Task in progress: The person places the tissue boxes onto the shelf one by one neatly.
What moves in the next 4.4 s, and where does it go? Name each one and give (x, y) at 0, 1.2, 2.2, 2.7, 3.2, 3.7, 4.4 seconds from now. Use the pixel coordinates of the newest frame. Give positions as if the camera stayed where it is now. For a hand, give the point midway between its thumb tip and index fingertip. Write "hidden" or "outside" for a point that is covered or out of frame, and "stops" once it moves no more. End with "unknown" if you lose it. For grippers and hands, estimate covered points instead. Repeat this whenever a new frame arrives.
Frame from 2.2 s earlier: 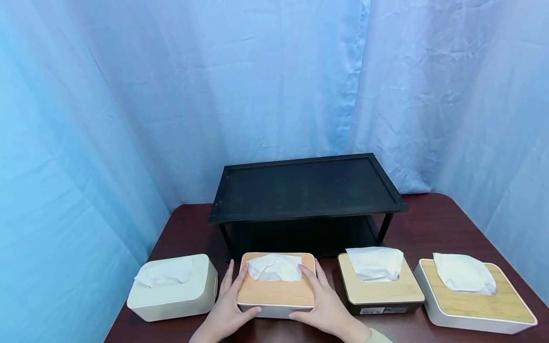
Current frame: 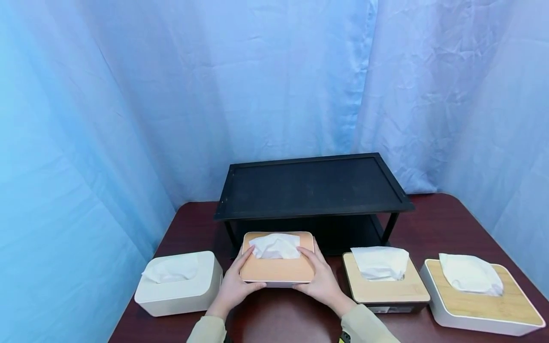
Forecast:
white tissue box with orange wooden lid: (278, 259) (276, 245) (277, 241) (277, 240) (277, 238) (275, 235) (274, 231)
left hand: (265, 261) (264, 245) (259, 242) (269, 265) (273, 268) (276, 260) (273, 253)
right hand: (298, 266) (298, 249) (306, 246) (305, 270) (299, 271) (296, 261) (293, 252)

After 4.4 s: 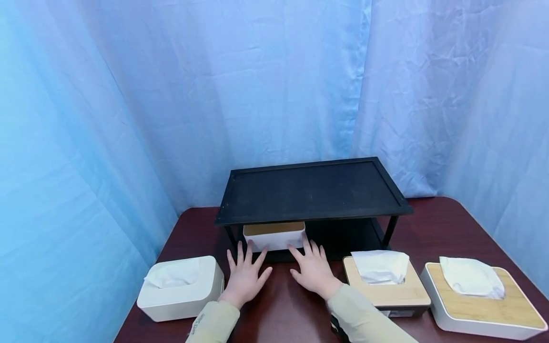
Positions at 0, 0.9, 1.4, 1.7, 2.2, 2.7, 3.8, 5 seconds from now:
black tissue box with pale wooden lid: (385, 284) (385, 284) (385, 284) (385, 284) (385, 284) (385, 284) (382, 285) (361, 283)
left hand: (273, 257) (273, 253) (281, 262) (291, 261) (314, 266) (339, 277) (372, 288) (346, 288)
right hand: (294, 256) (295, 253) (306, 263) (320, 261) (373, 263) (396, 271) (391, 288) (374, 289)

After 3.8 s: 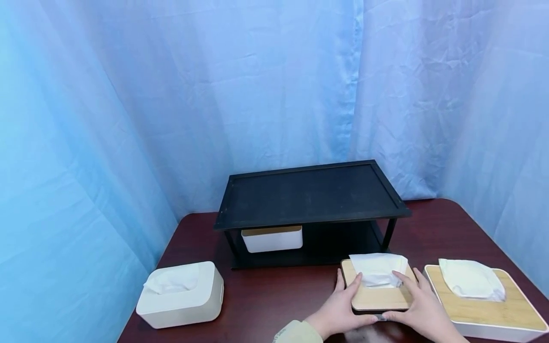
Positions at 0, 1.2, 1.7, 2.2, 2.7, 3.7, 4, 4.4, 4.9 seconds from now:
black tissue box with pale wooden lid: (379, 287) (358, 286) (354, 287) (351, 286) (345, 269) (347, 261) (347, 258) (346, 252) (346, 248)
left hand: (372, 291) (345, 292) (341, 292) (340, 292) (333, 276) (336, 266) (336, 261) (335, 255) (334, 251)
right hand: (391, 291) (373, 292) (369, 292) (367, 291) (362, 273) (363, 264) (363, 260) (362, 252) (362, 249)

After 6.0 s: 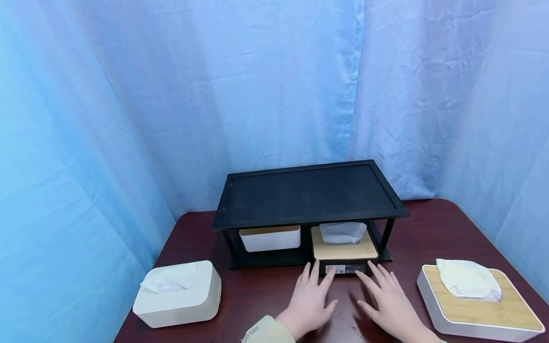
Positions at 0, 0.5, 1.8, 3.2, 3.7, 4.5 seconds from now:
black tissue box with pale wooden lid: (345, 247) (344, 245) (341, 237) stops
right hand: (359, 283) (355, 284) (349, 260) (350, 273) (345, 271) (329, 265)

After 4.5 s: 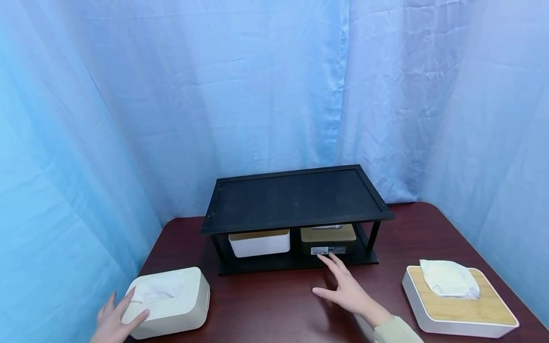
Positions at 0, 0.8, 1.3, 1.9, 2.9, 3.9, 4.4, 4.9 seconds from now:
all-white tissue box: (166, 302) (168, 302) (190, 300) (213, 299) (247, 295) (274, 297) (277, 298) (277, 282)
right hand: (318, 267) (267, 275) (258, 284) (257, 290) (269, 292) (298, 296) (302, 297) (303, 281)

